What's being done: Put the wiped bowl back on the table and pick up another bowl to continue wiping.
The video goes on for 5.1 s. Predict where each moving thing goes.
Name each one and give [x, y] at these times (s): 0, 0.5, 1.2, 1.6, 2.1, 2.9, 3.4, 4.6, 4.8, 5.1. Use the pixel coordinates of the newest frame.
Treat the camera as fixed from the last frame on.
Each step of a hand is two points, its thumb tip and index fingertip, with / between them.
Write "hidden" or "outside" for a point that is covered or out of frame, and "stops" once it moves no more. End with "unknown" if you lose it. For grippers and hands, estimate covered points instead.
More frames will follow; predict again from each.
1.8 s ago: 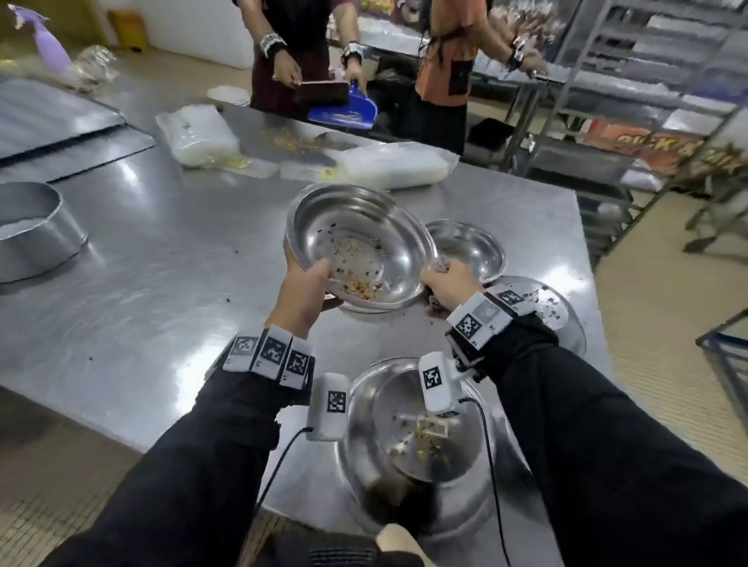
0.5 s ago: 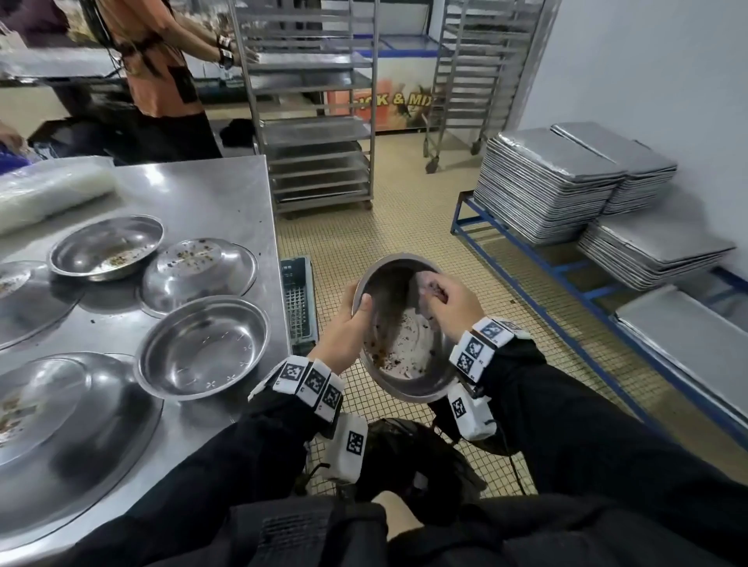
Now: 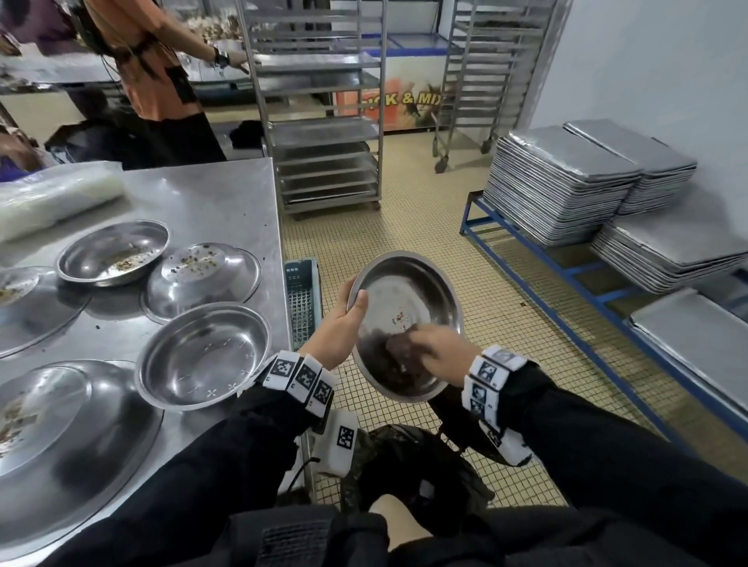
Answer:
round stainless steel bowl: [404, 326] [420, 288] [412, 275] [411, 289] [403, 284] [388, 273] [380, 267] [370, 330] [365, 294] [347, 284]
small greyish-pink cloth: [402, 348] [429, 305] [441, 291] [399, 290] [395, 335] [381, 325] [362, 306] [427, 290] [438, 291] [425, 294]
left hand: [366, 289]/[365, 271] [381, 261]/[387, 240] [383, 257]/[384, 234] [370, 261]/[360, 242] [372, 271]/[367, 235] [351, 265]/[345, 238] [332, 255]/[322, 241] [319, 300]/[325, 304] [326, 307]/[321, 296] [304, 290]/[312, 287]
right hand: [416, 344]/[402, 332] [421, 315]/[414, 306] [439, 293]/[436, 277] [399, 306]/[391, 288] [399, 346]/[384, 338] [389, 349]/[376, 334] [368, 335]/[356, 316] [420, 295]/[423, 296] [425, 295]/[428, 296] [416, 294]/[419, 286]

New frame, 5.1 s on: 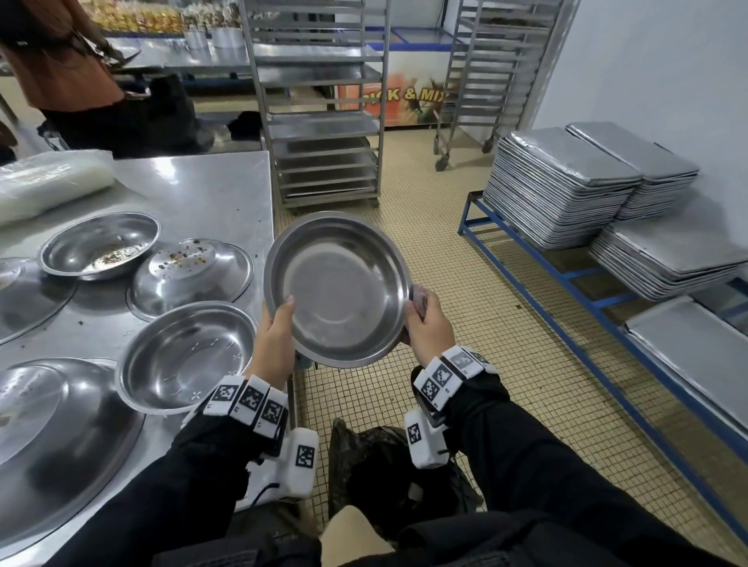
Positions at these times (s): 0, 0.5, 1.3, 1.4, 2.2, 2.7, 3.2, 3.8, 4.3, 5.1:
round stainless steel bowl: [338, 289] [345, 289] [345, 301] [352, 315] [330, 280] [326, 291] [319, 294] [343, 343] [329, 276] [324, 303]
small greyish-pink cloth: [418, 300] [320, 334] [403, 263] [411, 262] [421, 291] [302, 332] [316, 330] [409, 299] [413, 304] [336, 334]
left hand: [293, 295]/[302, 290] [292, 274]/[306, 273] [288, 280]/[313, 288] [290, 285]/[317, 301] [290, 307]/[293, 300] [270, 269]/[287, 264] [265, 261]/[282, 253] [296, 307]/[305, 326] [308, 328]/[285, 292] [274, 280]/[283, 272]
right hand: [409, 300]/[413, 292] [325, 363]/[318, 335] [386, 302]/[407, 266] [393, 287]/[415, 256] [408, 290]/[409, 295] [312, 365]/[303, 343] [323, 354]/[313, 344] [393, 301]/[399, 299] [395, 303]/[398, 305] [343, 359]/[338, 335]

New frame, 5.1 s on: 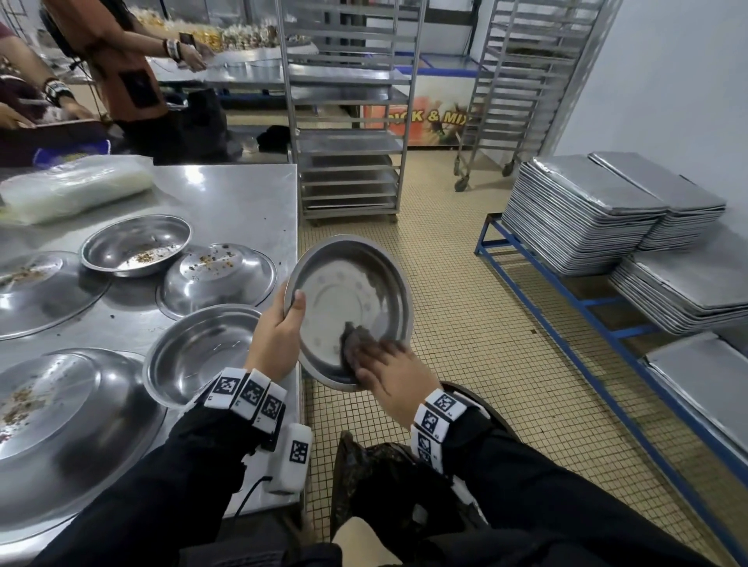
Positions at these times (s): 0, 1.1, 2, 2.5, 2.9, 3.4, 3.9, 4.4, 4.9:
round stainless steel bowl: [348, 312] [364, 350] [380, 311] [374, 315] [377, 291] [369, 289] [371, 312] [380, 277] [376, 326]
small greyish-pink cloth: [356, 344] [414, 306] [449, 311] [443, 298] [446, 306] [443, 300] stops
left hand: [304, 287]/[311, 280] [307, 309]/[324, 317] [315, 287]/[353, 294] [307, 286]/[341, 294] [331, 293]/[336, 299] [312, 284]/[341, 296] [304, 278]/[338, 288] [344, 292]/[351, 298] [311, 291]/[341, 297]
right hand: [363, 368]/[357, 345] [411, 304]/[411, 297] [448, 305]/[444, 304] [443, 290]/[439, 286] [443, 298]/[447, 290] [441, 293]/[443, 285] [439, 289]/[433, 287] [442, 293]/[447, 288] [444, 291]/[436, 291]

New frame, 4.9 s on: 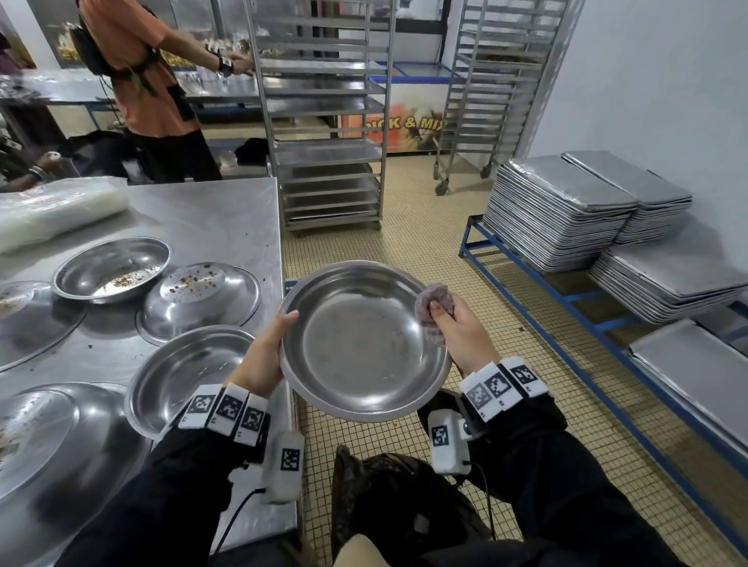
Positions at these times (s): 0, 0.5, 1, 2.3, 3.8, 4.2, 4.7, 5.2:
round stainless steel bowl: [365, 340] [336, 317] [356, 340] [339, 342] [355, 356] [364, 356] [375, 364] [375, 381]
small greyish-pink cloth: [432, 305] [411, 330] [414, 322] [371, 338] [375, 293] [411, 307] [444, 334] [404, 320]
left hand: [297, 309]/[328, 313] [285, 314]/[307, 318] [307, 288]/[310, 302] [284, 314]/[304, 327] [332, 297]/[345, 314] [334, 299]/[347, 321] [331, 305]/[342, 320] [367, 332]/[368, 341]
right hand: [431, 301]/[422, 301] [409, 348]/[405, 308] [415, 325]/[410, 319] [359, 384]/[364, 336] [368, 311]/[373, 296] [402, 334]/[408, 304] [449, 329]/[436, 331] [404, 322]/[400, 323]

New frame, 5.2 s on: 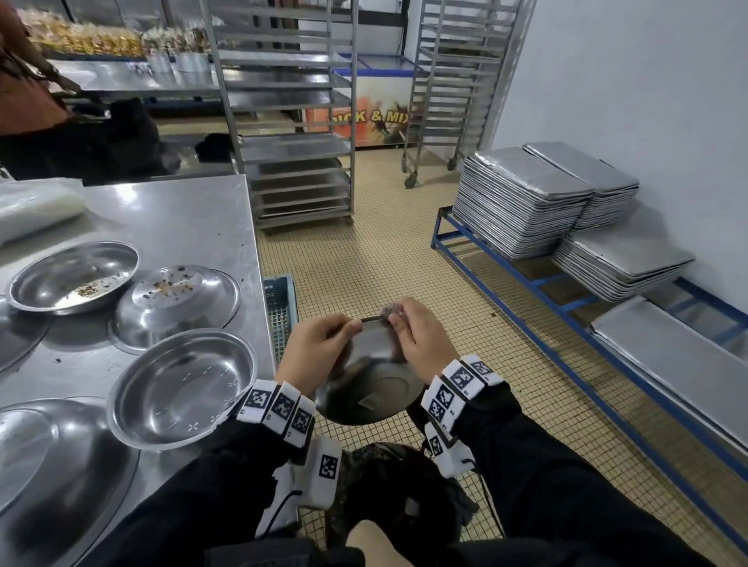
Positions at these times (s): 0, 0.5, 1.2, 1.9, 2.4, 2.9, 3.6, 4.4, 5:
round stainless steel bowl: [368, 372] [374, 343] [387, 343] [369, 337] [372, 335] [385, 324] [369, 326] [383, 325] [389, 341]
small greyish-pink cloth: [392, 311] [426, 312] [454, 324] [381, 291] [397, 289] [399, 278] [403, 260] [436, 279] [423, 281]
left hand: [357, 325]/[359, 334] [343, 300]/[349, 318] [337, 301]/[347, 310] [349, 294]/[354, 315] [350, 293]/[354, 318] [324, 285]/[341, 294] [343, 279]/[348, 303] [343, 280]/[349, 307] [360, 301]/[361, 288]
right hand: [392, 313]/[388, 315] [427, 316]/[421, 310] [455, 320]/[441, 324] [382, 321]/[382, 294] [391, 315]/[401, 284] [459, 312]/[442, 314] [398, 276]/[401, 257] [439, 293]/[441, 271] [419, 281]/[412, 285]

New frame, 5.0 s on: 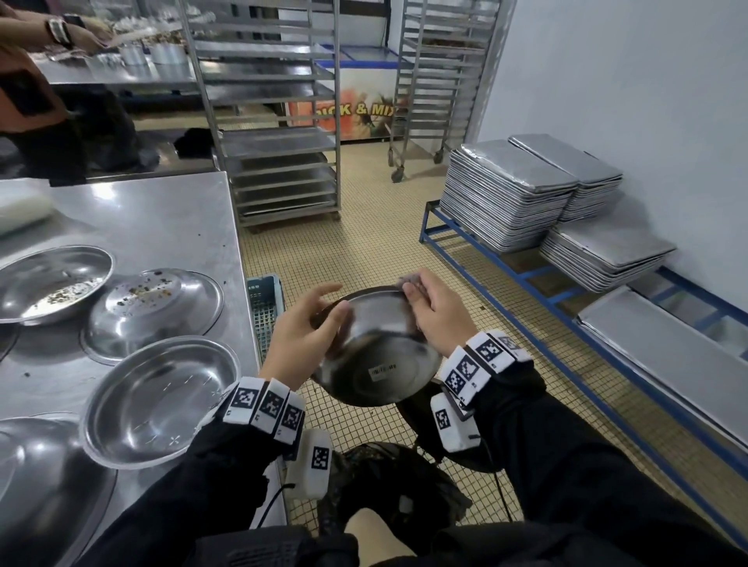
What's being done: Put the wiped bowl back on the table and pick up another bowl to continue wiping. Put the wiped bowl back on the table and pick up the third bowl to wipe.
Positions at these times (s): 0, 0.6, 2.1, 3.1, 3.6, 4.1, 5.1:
round stainless steel bowl: [376, 346] [360, 334] [363, 308] outside outside outside outside
small greyish-pink cloth: [410, 282] [409, 272] hidden hidden outside outside [102, 258]
left hand: [345, 305]/[346, 291] [318, 279]/[328, 313] [299, 336]/[303, 323] outside outside outside [15, 311]/[22, 330]
right hand: [406, 282]/[399, 286] [411, 293]/[408, 274] [422, 339]/[425, 310] outside outside outside [97, 267]/[115, 259]

